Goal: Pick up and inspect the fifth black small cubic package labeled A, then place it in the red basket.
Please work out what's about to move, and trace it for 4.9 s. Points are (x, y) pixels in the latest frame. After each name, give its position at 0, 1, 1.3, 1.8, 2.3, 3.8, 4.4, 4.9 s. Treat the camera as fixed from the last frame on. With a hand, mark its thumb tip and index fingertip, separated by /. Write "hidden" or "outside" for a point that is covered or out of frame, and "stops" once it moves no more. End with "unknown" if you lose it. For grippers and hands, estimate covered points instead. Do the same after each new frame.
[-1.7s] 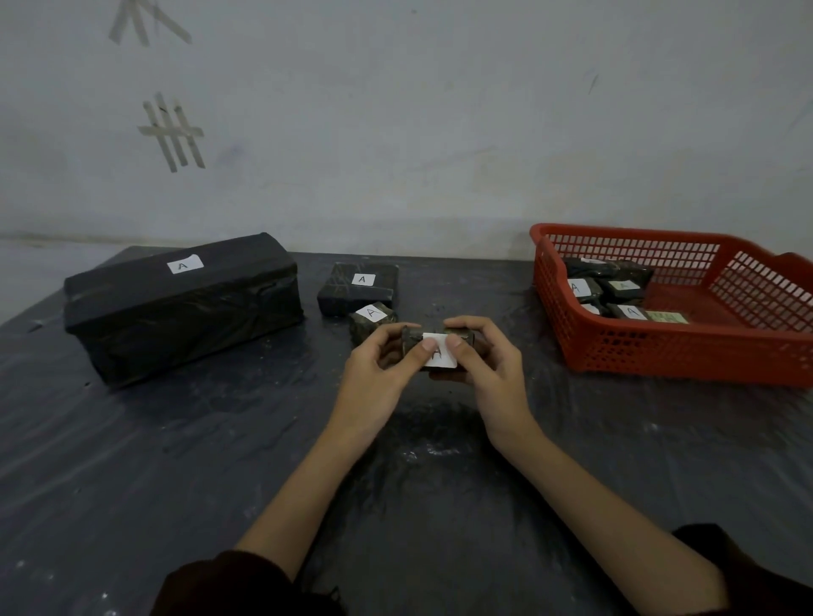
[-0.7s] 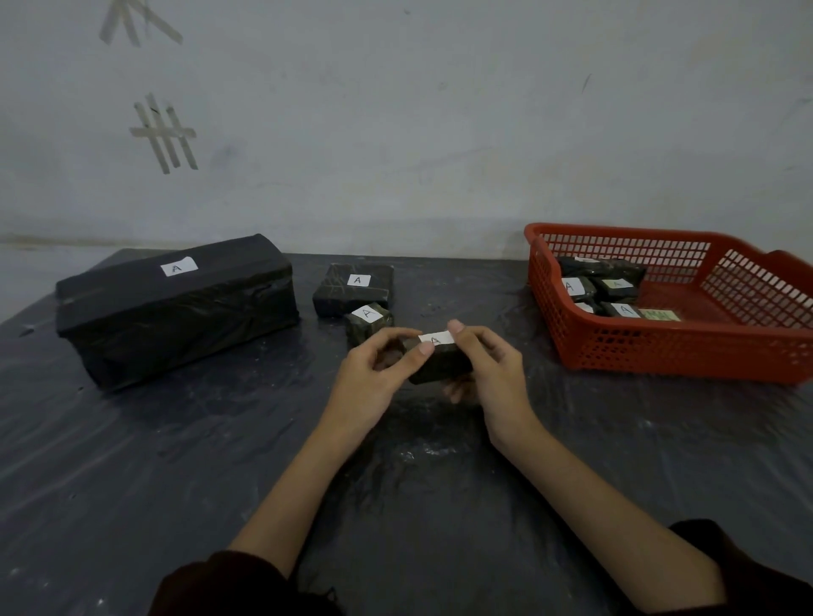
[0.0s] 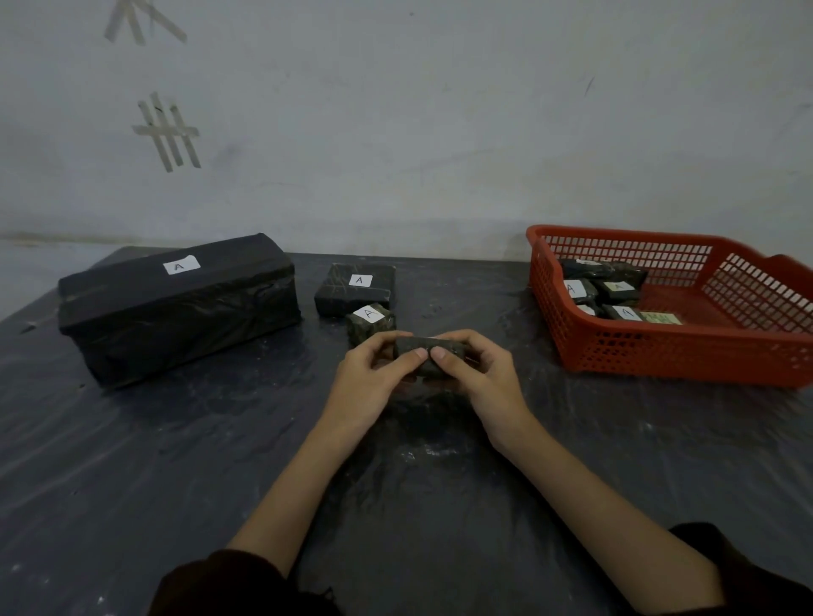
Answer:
left hand: (422, 351)/(420, 338) (411, 345)/(414, 334) (396, 328)/(408, 339) (420, 341)/(415, 324) (421, 346)/(415, 351) (424, 341)/(420, 346) (425, 345)/(415, 334) (438, 357)/(417, 339)
right hand: (435, 353)/(432, 347) (426, 356)/(428, 343) (418, 357)/(421, 326) (435, 349)/(433, 327) (439, 348)/(433, 342) (439, 345)/(432, 338) (444, 339)/(432, 324) (438, 357)/(435, 342)

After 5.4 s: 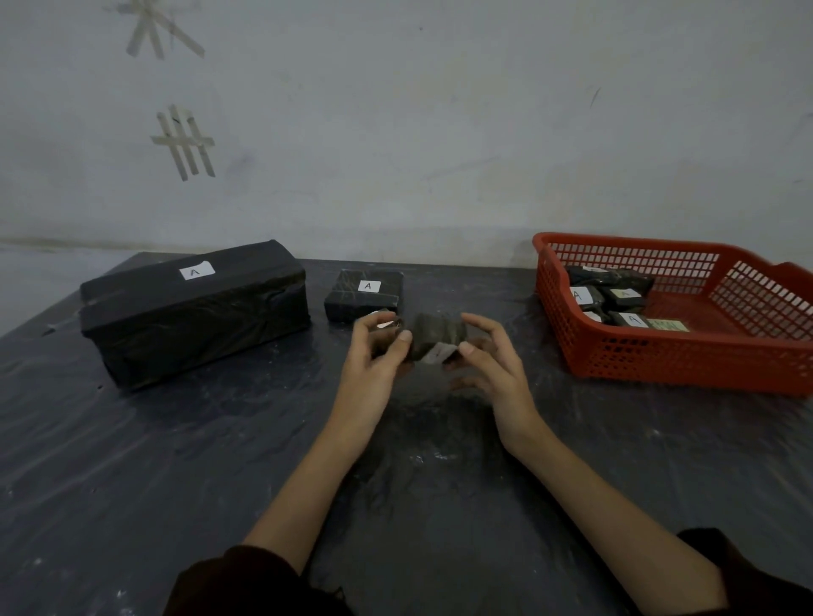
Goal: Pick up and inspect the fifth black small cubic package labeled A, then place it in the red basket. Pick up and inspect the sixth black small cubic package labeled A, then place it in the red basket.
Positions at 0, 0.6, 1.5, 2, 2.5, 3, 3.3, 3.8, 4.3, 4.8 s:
small black cubic package labeled A: (434, 340) (430, 342) (429, 345) (432, 345) (578, 303) (701, 273) (682, 284) (669, 285) (671, 270) (671, 270)
small black cubic package labeled A: (384, 330) (384, 330) (384, 330) (384, 330) (384, 330) (384, 330) (384, 330) (384, 330) (388, 318) (392, 305)
left hand: (408, 335)/(402, 318) (444, 344)/(419, 322) (428, 349)/(421, 331) (447, 321)/(415, 320) (529, 283)/(524, 288) (597, 261)/(563, 251) (591, 272)/(562, 243) (596, 267)/(566, 246) (443, 292)/(410, 274) (400, 329)/(387, 295)
right hand: (455, 346)/(457, 318) (438, 361)/(443, 315) (442, 352)/(439, 338) (429, 362)/(433, 310) (566, 302)/(589, 279) (713, 279)/(717, 264) (696, 284)/(692, 276) (674, 278)/(680, 274) (541, 266)/(549, 255) (532, 262)/(545, 247)

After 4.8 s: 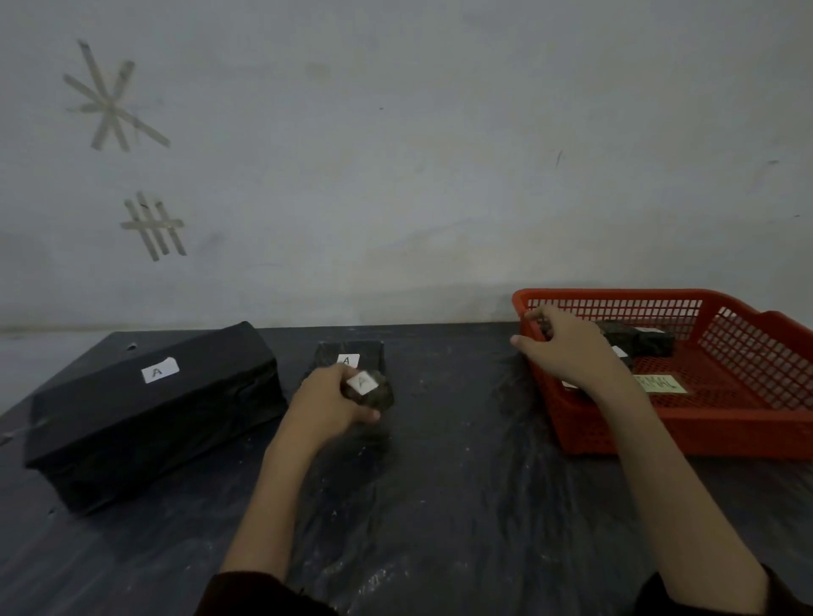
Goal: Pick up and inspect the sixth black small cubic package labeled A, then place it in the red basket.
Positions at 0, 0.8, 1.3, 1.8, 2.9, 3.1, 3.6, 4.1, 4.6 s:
small black cubic package labeled A: (368, 390) (442, 305) (436, 301) (439, 300) (440, 317) (441, 316) (437, 307) (448, 313) (441, 313)
left hand: (378, 417)/(364, 377) (442, 303)/(428, 274) (430, 303)/(422, 271) (427, 291)/(424, 268) (446, 309)/(431, 292) (444, 306)/(432, 294) (431, 307)/(427, 291) (448, 301)/(434, 301) (440, 296)/(433, 297)
right hand: (510, 336)/(523, 316) (453, 301)/(439, 268) (448, 294)/(436, 270) (447, 305)/(440, 267) (437, 314)/(435, 294) (441, 310)/(439, 292) (437, 309)/(435, 286) (466, 266)/(444, 284) (443, 301)/(441, 288)

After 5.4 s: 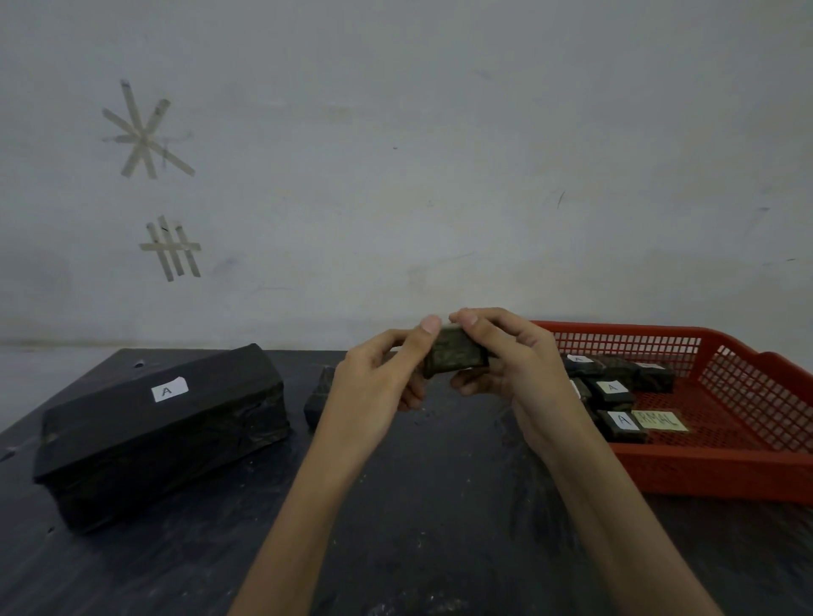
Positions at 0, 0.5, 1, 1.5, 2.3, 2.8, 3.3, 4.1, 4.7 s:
small black cubic package labeled A: (455, 351) (447, 345) (438, 338) (442, 323) (450, 339) (408, 340) (439, 336) (445, 350) (519, 357)
left hand: (433, 320)/(442, 346) (443, 337)/(449, 343) (430, 331)/(443, 336) (435, 323)/(443, 322) (442, 332)/(437, 329) (448, 349)/(398, 313) (448, 360)/(428, 301) (434, 337)/(432, 331) (486, 341)/(523, 355)
right hand: (461, 315)/(447, 323) (455, 347)/(448, 324) (444, 350)/(446, 314) (445, 332)/(456, 309) (458, 345)/(461, 328) (433, 335)/(428, 336) (439, 348)/(443, 322) (445, 348)/(448, 333) (522, 376)/(531, 342)

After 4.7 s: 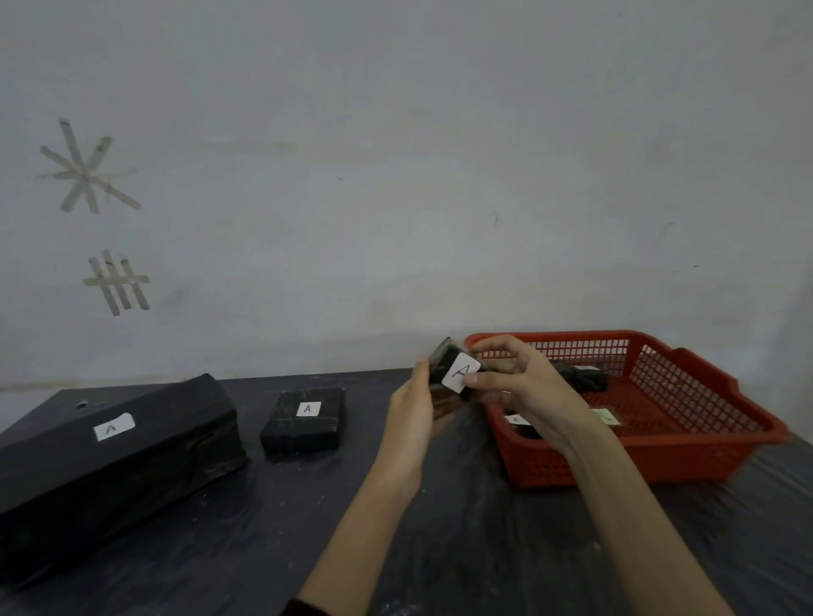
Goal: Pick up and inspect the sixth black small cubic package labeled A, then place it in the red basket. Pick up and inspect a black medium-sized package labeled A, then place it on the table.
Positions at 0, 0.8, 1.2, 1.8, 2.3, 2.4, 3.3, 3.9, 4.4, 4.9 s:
small black cubic package labeled A: (455, 367) (595, 390) (588, 392) stops
medium flat black package labeled A: (304, 420) (304, 420) (304, 420) (304, 420) (315, 415) (321, 406) (398, 372) (395, 363) (380, 346) (393, 353)
left hand: (428, 354)/(461, 366) (532, 381)/(495, 357) (530, 379)/(494, 360) (360, 381)/(330, 368) (329, 407)/(279, 412) (330, 402)/(288, 403) (374, 316)/(382, 328) (372, 328)/(375, 324) (364, 338)/(359, 311) (394, 348)/(361, 335)
right hand: (461, 384)/(468, 353) (597, 391)/(606, 395) (595, 391)/(605, 395) (467, 367)/(464, 357) (454, 383)/(455, 367) (451, 383)/(453, 366) (398, 315)/(403, 306) (407, 313)/(405, 297) (388, 378)/(412, 276) (413, 320)/(407, 302)

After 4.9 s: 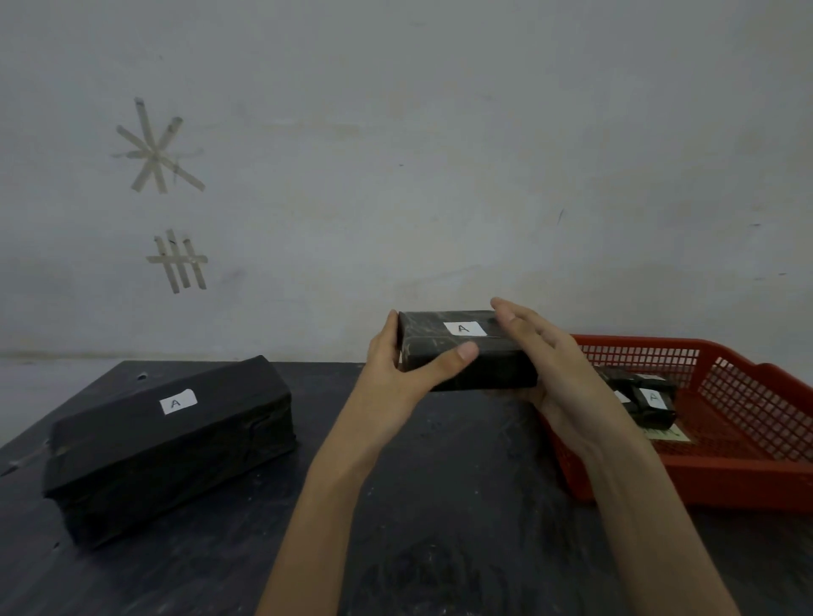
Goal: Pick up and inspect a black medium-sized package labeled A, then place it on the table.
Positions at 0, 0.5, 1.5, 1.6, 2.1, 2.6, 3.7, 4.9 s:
medium flat black package labeled A: (466, 349) (467, 341) (453, 342) (461, 373) (453, 375) (447, 359) (454, 350) (457, 354)
left hand: (473, 345)/(440, 329) (462, 356)/(436, 335) (438, 322)/(446, 330) (442, 326)/(448, 345) (447, 325)/(437, 338) (439, 347)/(429, 329) (472, 356)/(392, 302) (446, 338)/(423, 309)
right hand: (497, 316)/(479, 296) (480, 346)/(476, 300) (505, 290)/(469, 315) (488, 309)/(472, 324) (455, 361)/(466, 312) (453, 384)/(481, 283) (463, 357)/(459, 319) (456, 358)/(469, 314)

